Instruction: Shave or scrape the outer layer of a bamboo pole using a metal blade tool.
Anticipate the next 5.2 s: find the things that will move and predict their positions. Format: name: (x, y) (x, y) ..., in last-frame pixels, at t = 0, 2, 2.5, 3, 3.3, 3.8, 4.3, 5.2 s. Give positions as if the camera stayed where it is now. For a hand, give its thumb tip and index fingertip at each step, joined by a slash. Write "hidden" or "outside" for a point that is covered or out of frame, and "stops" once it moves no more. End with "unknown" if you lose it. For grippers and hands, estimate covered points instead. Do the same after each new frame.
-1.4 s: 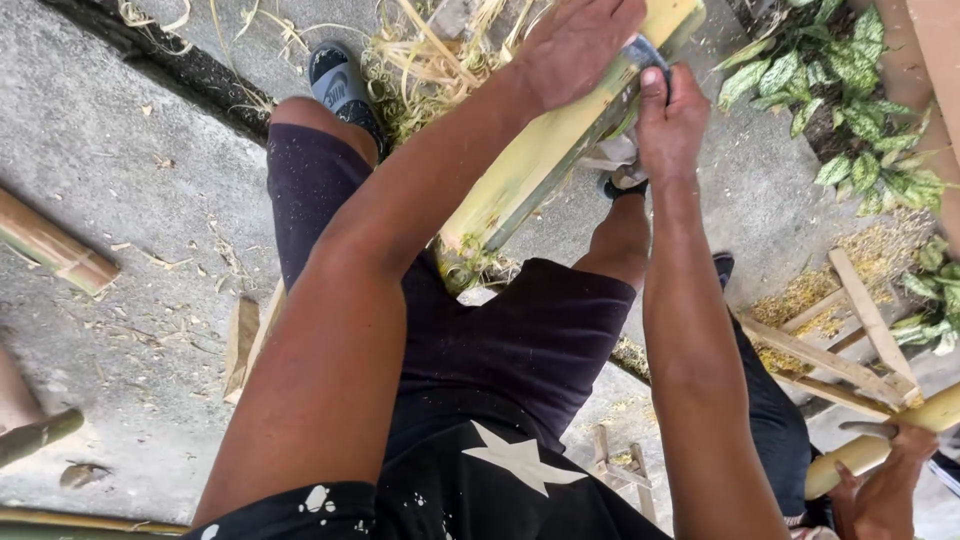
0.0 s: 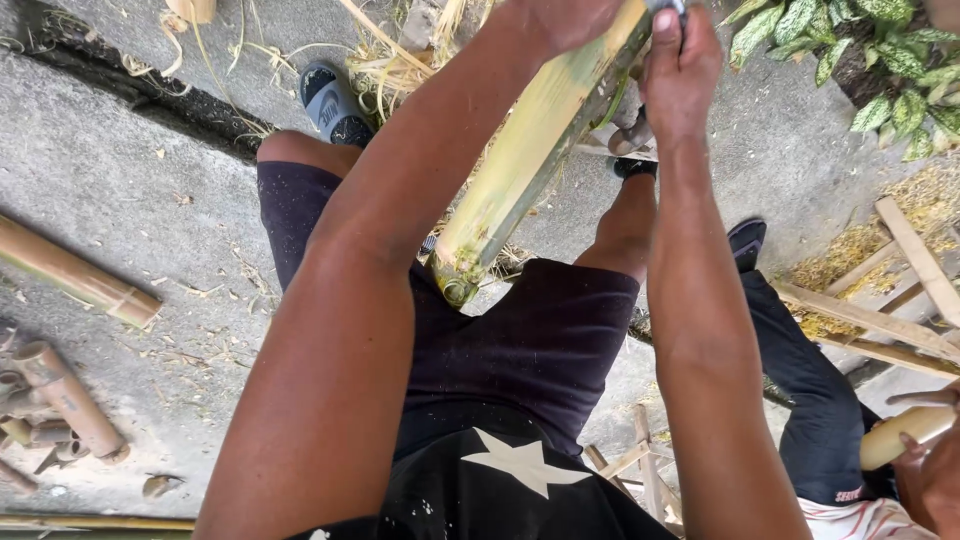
curved metal knife with dark handle: (672, 9) (661, 72) (666, 52) (622, 34) (535, 156) (463, 250) (586, 112) (532, 164)
right hand: (665, 8)/(653, 30) outside/(689, 2) outside (619, 43)/(619, 58) (541, 165)/(556, 174) (481, 247)/(504, 249) (590, 112)/(605, 130) (536, 179)/(550, 196)

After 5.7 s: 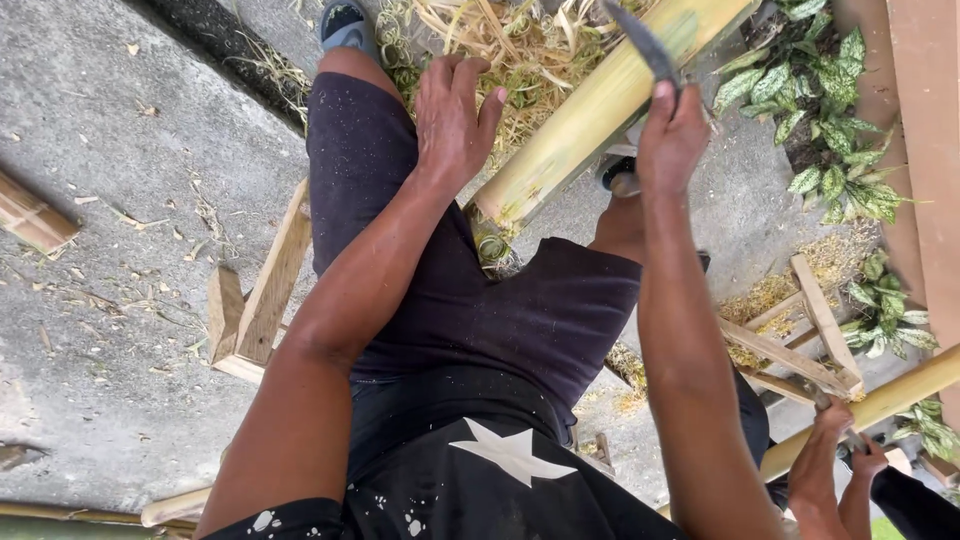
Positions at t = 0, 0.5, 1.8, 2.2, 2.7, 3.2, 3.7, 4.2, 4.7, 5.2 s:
curved metal knife with dark handle: (663, 72) (673, 64) (716, 25) (597, 118) (722, 13) (556, 149) (652, 53) (693, 22) (537, 168) (673, 47)
left hand: (501, 93)/(485, 64) (492, 80)/(476, 58) (480, 66)/(470, 48) (478, 60)/(469, 43) (476, 54)/(467, 35) (475, 54)/(468, 37) (474, 55)/(468, 38) (469, 52)/(463, 35) (472, 50)/(466, 36) (453, 52)/(452, 39)
right hand: (667, 85)/(658, 109) (668, 89)/(663, 118) (714, 35)/(712, 65) (600, 130)/(606, 151) (713, 20)/(709, 51) (571, 133)/(582, 151) (656, 59)/(654, 91) (678, 47)/(680, 79) (554, 155)/(568, 172) (681, 63)/(685, 84)

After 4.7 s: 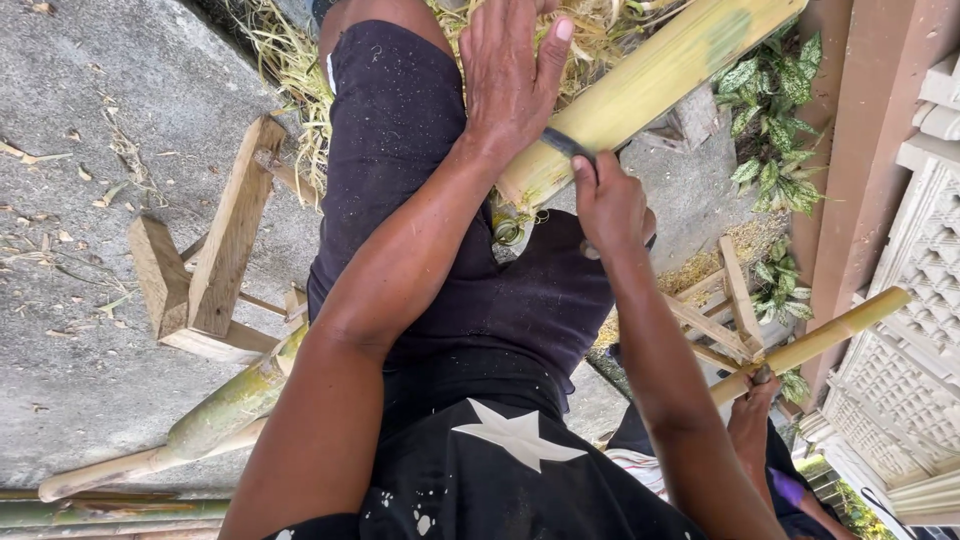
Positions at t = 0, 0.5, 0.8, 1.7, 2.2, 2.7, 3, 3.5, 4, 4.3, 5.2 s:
curved metal knife with dark handle: (578, 153) (737, 41) (739, 35) (744, 48) (681, 99) (725, 72) (779, 36) (768, 42) (634, 122) (569, 175) (829, 65)
thick pale yellow-green shaved bamboo pole: (638, 90) (638, 90) (638, 90) (638, 90) (638, 90) (638, 90) (638, 90) (638, 90) (638, 90) (638, 90) (703, 34)
left hand: (567, 24)/(554, 3) (543, 23)/(532, 3) (542, 23)/(534, 12) (539, 24)/(529, 10) (537, 31)/(529, 15) (571, 46)/(567, 27) outside (695, 20)/outside (581, 107)/(597, 70) (531, 168)/(534, 130) (640, 134)/(612, 50)
right hand: (601, 142)/(608, 160) (742, 61)/(740, 83) (740, 47)/(737, 81) (746, 47)/(741, 84) (682, 104)/(679, 132) (710, 85)/(708, 108) (773, 47)/(762, 72) (765, 44)/(756, 74) (628, 133)/(625, 154) (573, 181)/(581, 188) (822, 77)/(806, 89)

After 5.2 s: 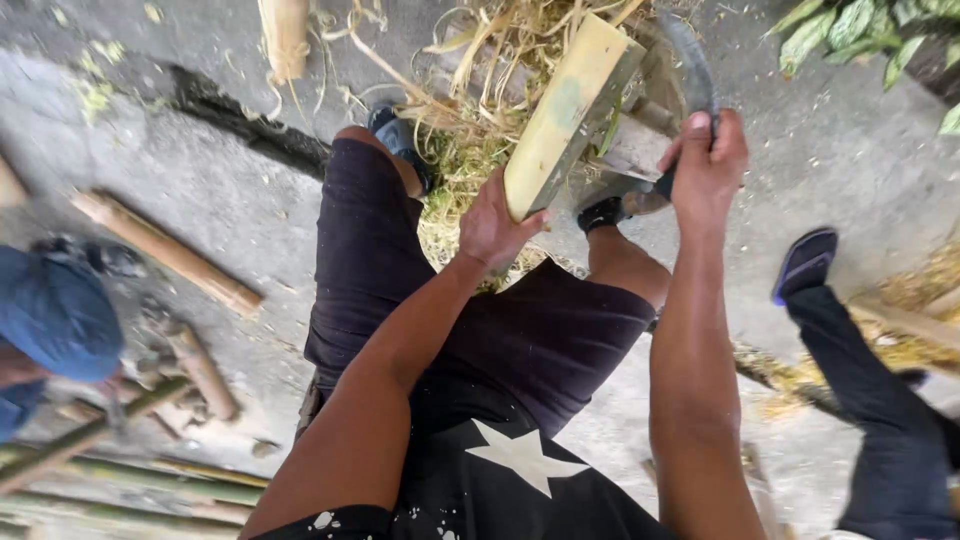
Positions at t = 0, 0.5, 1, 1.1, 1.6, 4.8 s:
curved metal knife with dark handle: (701, 102) (662, 142) (668, 192) (660, 223) (594, 255) (634, 121)
thick pale yellow-green shaved bamboo pole: (561, 127) (581, 93) (572, 101) (568, 116) (562, 157) (562, 157)
left hand: (548, 222)/(499, 166) (574, 188)/(526, 125) (565, 185)/(518, 121) (560, 186)/(519, 125) (497, 201)/(493, 169) (584, 72)/(575, 60)
right hand: (698, 116)/(692, 131) (663, 147)/(650, 158) (660, 204)/(642, 212) (654, 235)/(636, 239) (602, 265)/(587, 272) (632, 150)/(628, 148)

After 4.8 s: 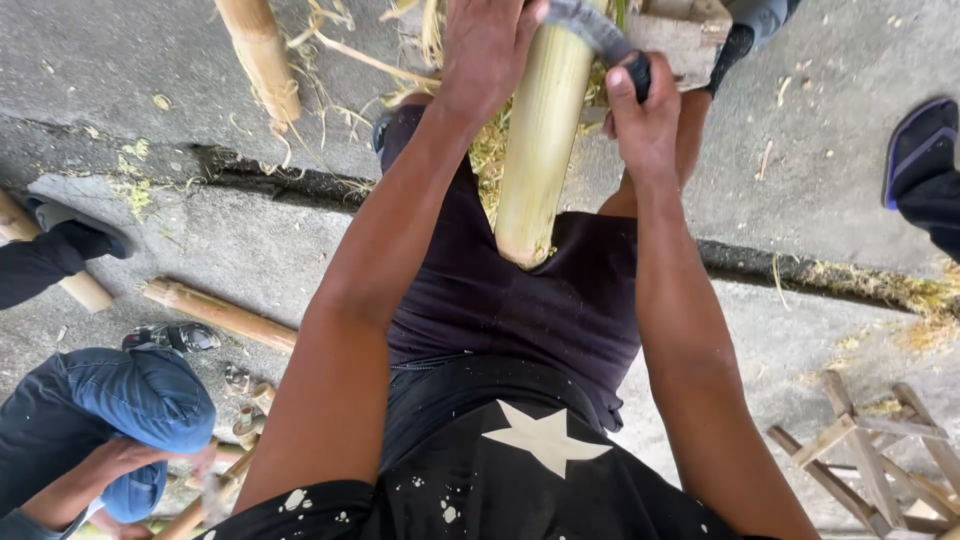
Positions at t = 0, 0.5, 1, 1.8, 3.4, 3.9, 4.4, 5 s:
curved metal knife with dark handle: (612, 45) (612, 68) (621, 56) (651, 47) (631, 44) (584, 175) (614, 68) (631, 26)
left hand: (539, 14)/(528, 4) (538, 46)/(529, 36) (549, 18)/(536, 9) unknown
right hand: (615, 79)/(620, 76) (614, 95)/(624, 97) (617, 79)/(626, 82) (625, 53)/(630, 56) (627, 59)/(639, 62) (588, 197)/(601, 191) (617, 96)/(632, 99) (627, 53)/(648, 45)

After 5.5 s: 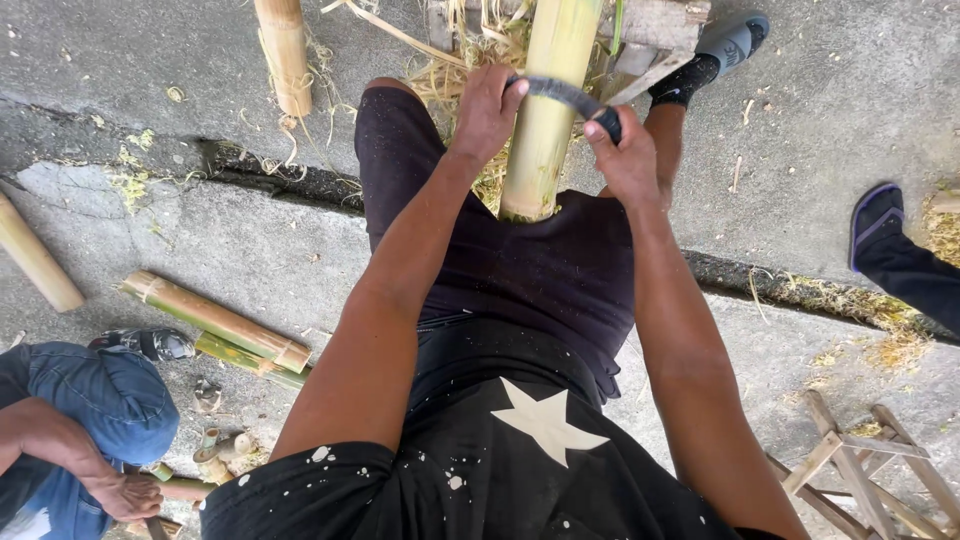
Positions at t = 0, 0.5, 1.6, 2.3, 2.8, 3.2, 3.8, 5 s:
curved metal knife with dark handle: (582, 104) (569, 212) (589, 195) (588, 170) (587, 197) (598, 140) (590, 137) (590, 176)
left hand: (526, 80)/(512, 77) (514, 194)/(501, 192) (534, 188)/(523, 182) (531, 166)/(513, 161) (525, 184)/(513, 187) (533, 141)/(519, 143) (529, 133)/(514, 136) (528, 163)/(515, 161)
right hand: (583, 121)/(600, 118) (574, 232)/(586, 226) (598, 208)/(619, 189) (597, 184)/(616, 168) (598, 207)/(618, 189) (604, 168)/(621, 154) (597, 161)/(615, 146) (597, 192)/(615, 179)

